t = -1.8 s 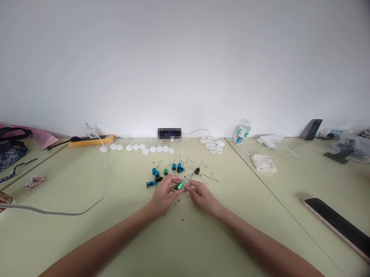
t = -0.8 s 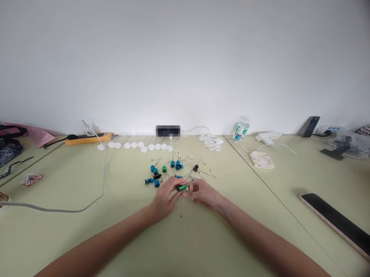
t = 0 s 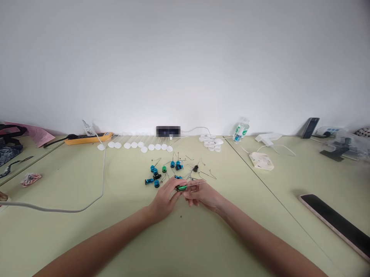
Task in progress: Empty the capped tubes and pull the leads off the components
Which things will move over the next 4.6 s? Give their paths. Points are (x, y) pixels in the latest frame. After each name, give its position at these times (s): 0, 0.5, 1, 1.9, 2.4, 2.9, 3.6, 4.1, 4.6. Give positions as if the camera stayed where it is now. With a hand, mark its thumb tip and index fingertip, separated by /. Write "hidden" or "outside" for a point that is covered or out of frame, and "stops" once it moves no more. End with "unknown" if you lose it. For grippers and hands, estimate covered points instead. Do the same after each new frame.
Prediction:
green cylindrical component: (182, 189) (182, 188) (180, 189) (167, 174) stops
blue cylindrical component: (173, 165) (173, 165) (173, 165) (173, 165) (173, 165) (173, 159) (179, 180) (181, 184) (182, 186)
small metal hex key: (190, 195) (190, 194) (188, 188) (189, 188) (189, 188) (188, 186) (187, 184) (187, 186) (188, 189)
left hand: (180, 191)/(186, 183) (181, 192)/(186, 183) (180, 191)/(189, 184) (168, 175)/(174, 174) (173, 164)/(171, 161) (175, 160)/(174, 159) (183, 185)/(185, 177) (183, 188)/(186, 182) (184, 189)/(187, 181)
right hand: (185, 196)/(184, 194) (185, 195)/(191, 194) (189, 181)/(189, 189) (192, 182)/(191, 185) (192, 179)/(198, 186) (195, 183)/(194, 186) (192, 178)/(188, 181) (187, 185)/(184, 188) (188, 188)/(188, 194)

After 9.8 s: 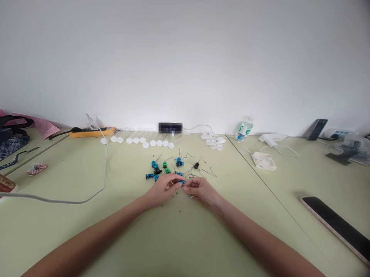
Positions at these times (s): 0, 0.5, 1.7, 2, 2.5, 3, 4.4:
blue cylindrical component: (181, 182) (182, 185) (149, 155) (144, 160) (147, 162) stops
blue cylindrical component: (179, 160) (179, 160) (179, 160) (179, 160) (179, 160) (182, 156) (183, 171)
small metal hex key: (188, 193) (189, 195) (187, 187) (189, 183) (186, 181) (192, 173) (189, 179)
left hand: (181, 183)/(187, 181) (182, 188)/(189, 185) (151, 157)/(153, 154) (146, 161)/(147, 159) (174, 161)/(173, 157) (184, 157)/(186, 157) (186, 174)/(188, 172)
right hand: (184, 189)/(185, 189) (183, 193)/(189, 194) (186, 183)/(190, 190) (189, 176)/(190, 184) (189, 178)/(184, 184) (196, 170)/(191, 174) (191, 175)/(190, 181)

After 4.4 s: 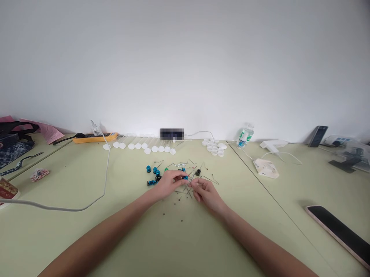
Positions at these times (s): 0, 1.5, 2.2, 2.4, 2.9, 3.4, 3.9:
blue cylindrical component: (185, 178) (183, 185) (182, 184) (179, 178) (175, 170) hidden hidden
small metal hex key: (191, 186) (190, 191) (191, 191) (190, 191) (188, 193) (187, 195) (188, 189)
left hand: (189, 181)/(189, 179) (190, 184)/(196, 186) (189, 182)/(192, 188) (185, 177)/(188, 181) (178, 170)/(181, 170) (180, 167)/(180, 168) (187, 165)/(185, 166)
right hand: (193, 183)/(192, 189) (188, 194)/(191, 196) (189, 189)/(190, 192) (190, 186)/(190, 193) (189, 188)/(189, 196) (188, 194)/(191, 202) (191, 192)/(188, 191)

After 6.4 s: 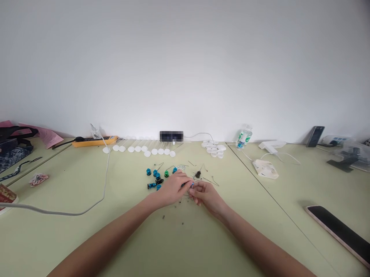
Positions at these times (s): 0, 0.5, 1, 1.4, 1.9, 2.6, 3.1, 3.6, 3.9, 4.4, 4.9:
blue cylindrical component: (190, 185) (189, 188) (189, 187) (181, 175) (181, 175) hidden hidden hidden hidden (182, 176) (182, 176)
black cylindrical component: (198, 175) (198, 175) (198, 175) (198, 175) (198, 175) (199, 173) (186, 180) (184, 181) (185, 181) (185, 183) (186, 185)
small metal hex key: (193, 191) (191, 193) (192, 193) (190, 192) (188, 199) (191, 211) (194, 186) stops
left hand: (192, 181)/(194, 190) (191, 182)/(190, 193) (191, 182)/(192, 192) (182, 176)/(185, 178) (181, 177)/(185, 177) (203, 175)/(199, 174) (191, 182)/(186, 180) (191, 186)/(188, 181) (189, 186)/(189, 180) stops
right hand: (191, 190)/(191, 191) (189, 191)/(190, 193) (190, 193)/(195, 194) (191, 190)/(190, 194) (189, 198)/(191, 204) (198, 216)/(194, 217) (196, 184)/(194, 188) (195, 186)/(193, 189) (195, 186)/(193, 190) (194, 187)/(193, 193) (195, 189)/(193, 195)

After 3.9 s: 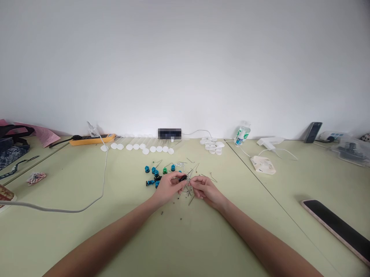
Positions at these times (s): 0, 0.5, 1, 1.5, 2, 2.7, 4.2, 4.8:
black cylindrical component: (183, 178) (183, 180) (184, 182) (187, 182) (187, 183) (186, 184) (172, 189) (174, 194)
small metal hex key: (190, 183) (190, 184) (190, 183) (190, 189) (190, 191) (190, 191) hidden hidden
left hand: (187, 182)/(187, 177) (186, 184)/(189, 176) (186, 184)/(189, 178) (185, 185)/(192, 178) (185, 185)/(192, 179) (184, 186)/(191, 181) (177, 190)/(173, 189) (150, 181)/(150, 180)
right hand: (192, 182)/(191, 186) (191, 183)/(191, 189) (193, 185)/(191, 191) (188, 189)/(193, 192) (189, 190)/(193, 193) (188, 191)/(191, 193) (180, 183)/(179, 191) (180, 190)/(178, 195)

